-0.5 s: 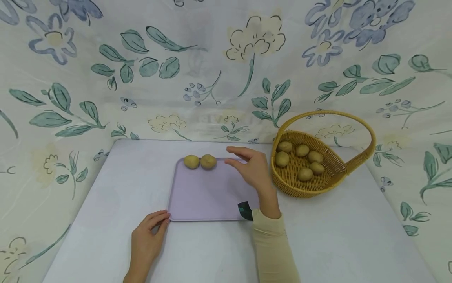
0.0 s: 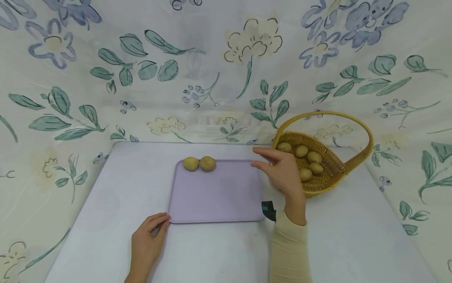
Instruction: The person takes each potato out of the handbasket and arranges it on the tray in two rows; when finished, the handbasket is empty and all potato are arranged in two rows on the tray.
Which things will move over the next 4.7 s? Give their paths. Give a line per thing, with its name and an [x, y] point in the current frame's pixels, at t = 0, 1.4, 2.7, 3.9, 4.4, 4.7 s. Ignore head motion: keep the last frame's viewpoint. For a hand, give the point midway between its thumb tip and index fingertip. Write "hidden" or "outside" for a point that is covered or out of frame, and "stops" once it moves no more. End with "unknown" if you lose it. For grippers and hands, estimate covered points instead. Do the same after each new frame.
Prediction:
small yellow potato: [305, 175] [305, 175] [304, 175] [302, 175] [298, 173] [298, 166]
right hand: [248, 157] [296, 165] [296, 170] [293, 172] [290, 169] [291, 164]

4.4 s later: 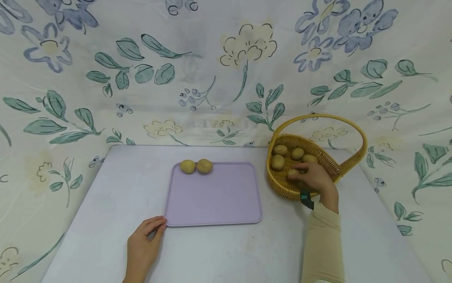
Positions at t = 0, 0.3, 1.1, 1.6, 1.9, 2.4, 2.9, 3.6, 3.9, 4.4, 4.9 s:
small yellow potato: [294, 175] [294, 168] [294, 164] [285, 165] [278, 165] [268, 166] [253, 167] [232, 167] [227, 167] [222, 168] [221, 168]
right hand: [286, 171] [287, 166] [290, 162] [280, 162] [272, 162] [261, 164] [246, 166] [223, 164] [219, 164] [214, 165] [212, 166]

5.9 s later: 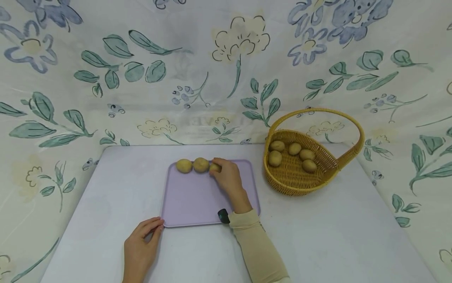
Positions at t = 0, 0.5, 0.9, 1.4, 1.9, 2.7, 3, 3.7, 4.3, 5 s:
right hand: [207, 166] [207, 165] [209, 162] [210, 163] [216, 166] [244, 162] [267, 159] [301, 154] [307, 154] [303, 161]

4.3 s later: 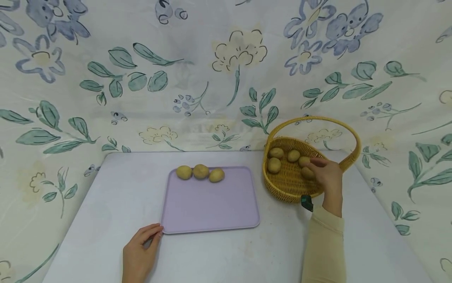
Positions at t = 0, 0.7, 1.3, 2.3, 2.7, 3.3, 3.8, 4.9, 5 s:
small yellow potato: [308, 173] [308, 173] [307, 173] [306, 173] [305, 173] [301, 168] [299, 164] [287, 164] [284, 164]
right hand: [305, 161] [301, 167] [300, 167] [299, 170] [298, 168] [296, 163] [298, 159] [284, 159] [280, 159]

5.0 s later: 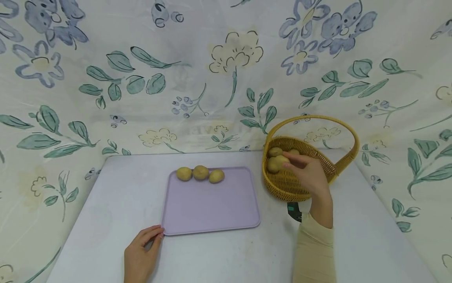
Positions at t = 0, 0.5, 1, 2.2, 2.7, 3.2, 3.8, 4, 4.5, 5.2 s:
small yellow potato: [282, 163] [263, 165] [248, 166] [232, 167] [231, 172] stops
right hand: [279, 158] [260, 160] [244, 163] [227, 164] [225, 168] stops

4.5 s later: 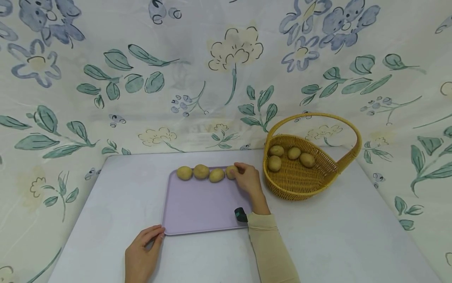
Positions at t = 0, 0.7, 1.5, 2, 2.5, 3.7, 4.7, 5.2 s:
right hand: [228, 167] [227, 167] [226, 164] [231, 163] [254, 157] [272, 151] [270, 159] [270, 162]

